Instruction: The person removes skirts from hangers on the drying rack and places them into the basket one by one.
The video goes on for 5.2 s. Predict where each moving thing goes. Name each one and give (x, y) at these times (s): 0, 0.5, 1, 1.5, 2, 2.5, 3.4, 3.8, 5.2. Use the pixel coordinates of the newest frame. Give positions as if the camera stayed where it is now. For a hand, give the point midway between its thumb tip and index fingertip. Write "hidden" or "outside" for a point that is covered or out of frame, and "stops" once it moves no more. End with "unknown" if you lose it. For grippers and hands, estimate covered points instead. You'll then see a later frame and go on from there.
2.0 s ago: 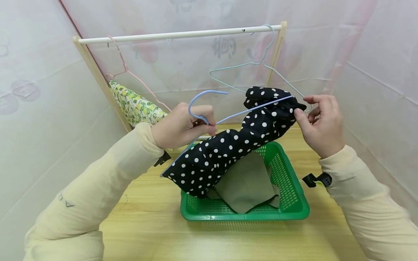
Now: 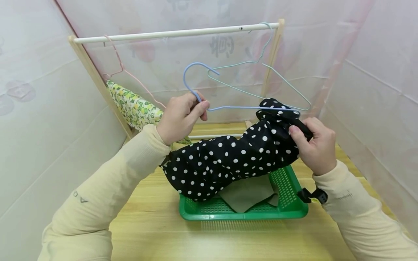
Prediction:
left hand: (210, 106) (211, 105) (212, 105) (213, 104) (212, 103) (211, 103) (207, 102) (206, 101) (209, 94)
right hand: (299, 129) (292, 137) (284, 146) (278, 158) (276, 165) (279, 170) (284, 182) (278, 186) (273, 204)

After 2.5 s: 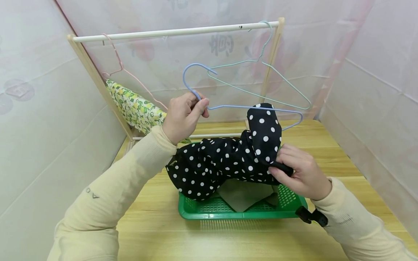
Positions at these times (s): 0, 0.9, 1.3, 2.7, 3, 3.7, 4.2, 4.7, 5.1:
blue clothes hanger: (219, 111) (217, 109) (216, 108) (222, 106) (220, 105) (217, 101) (225, 109) stops
left hand: (210, 102) (206, 101) (205, 100) (208, 93) (206, 90) (201, 85) (214, 98) (217, 102) (217, 101)
right hand: (278, 170) (283, 182) (277, 185) (272, 204) (274, 204) (281, 198) (268, 195) (268, 166) (260, 153)

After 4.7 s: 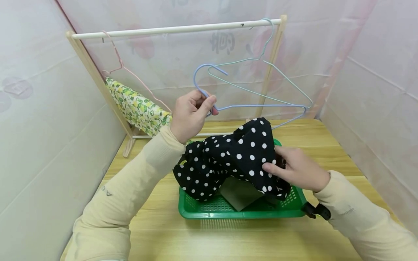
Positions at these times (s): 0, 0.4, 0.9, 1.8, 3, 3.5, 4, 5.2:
blue clothes hanger: (227, 109) (228, 110) (228, 111) (217, 102) (209, 97) (195, 92) (196, 93) (214, 100)
left hand: (218, 100) (218, 99) (219, 99) (208, 92) (194, 88) (181, 83) (181, 84) (204, 92)
right hand: (270, 165) (262, 153) (262, 159) (259, 158) (266, 165) (273, 164) (275, 163) (261, 184)

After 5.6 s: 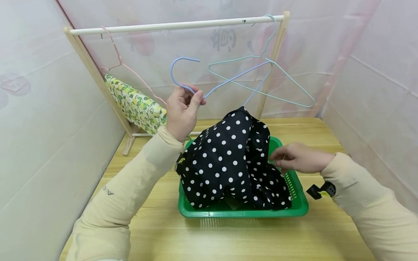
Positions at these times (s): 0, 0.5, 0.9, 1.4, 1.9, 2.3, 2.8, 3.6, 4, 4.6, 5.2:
blue clothes hanger: (214, 98) (218, 100) (217, 102) (220, 104) (218, 104) (218, 105) (217, 106) (206, 105) (206, 103) (200, 101) (205, 105)
black polka-dot skirt: (231, 162) (233, 165) (232, 165) (234, 165) (235, 166) (236, 166) (237, 163) (239, 160) (239, 165) (239, 177) (239, 177)
left hand: (203, 91) (206, 93) (206, 95) (209, 98) (205, 100) (205, 103) (204, 108) (195, 105) (193, 103) (185, 97) (192, 102)
right hand: (277, 163) (261, 119) (250, 123) (259, 127) (261, 126) (262, 127) (269, 129) (285, 140) (284, 156) (274, 170) (264, 170)

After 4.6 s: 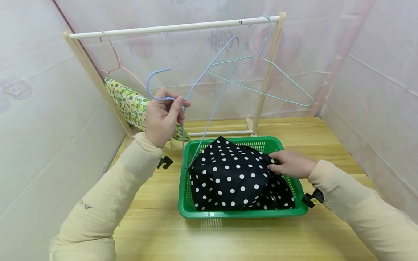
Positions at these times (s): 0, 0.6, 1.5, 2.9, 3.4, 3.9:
blue clothes hanger: (197, 102) (203, 106) (219, 112) (229, 117) (232, 109) (230, 109)
left hand: (183, 98) (190, 103) (215, 110) (231, 106) (234, 95) (233, 91)
right hand: (272, 170) (263, 170) (266, 139) (246, 151) (210, 144) (203, 142)

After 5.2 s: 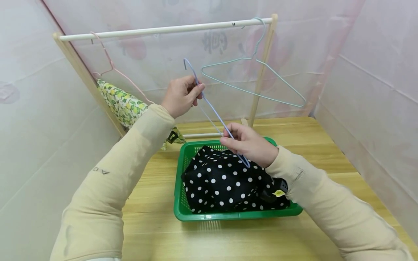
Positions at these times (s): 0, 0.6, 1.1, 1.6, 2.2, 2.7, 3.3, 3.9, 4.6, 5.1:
blue clothes hanger: (210, 109) (208, 106) (210, 102) (224, 93) (240, 83) (244, 70) (234, 68) (227, 74) stops
left hand: (206, 87) (203, 87) (205, 93) (206, 138) (200, 167) (198, 174) (198, 182) stops
right hand: (226, 141) (250, 133) (256, 129) (270, 122) (286, 108) (291, 92) (279, 87) (268, 88) (262, 94) (277, 90)

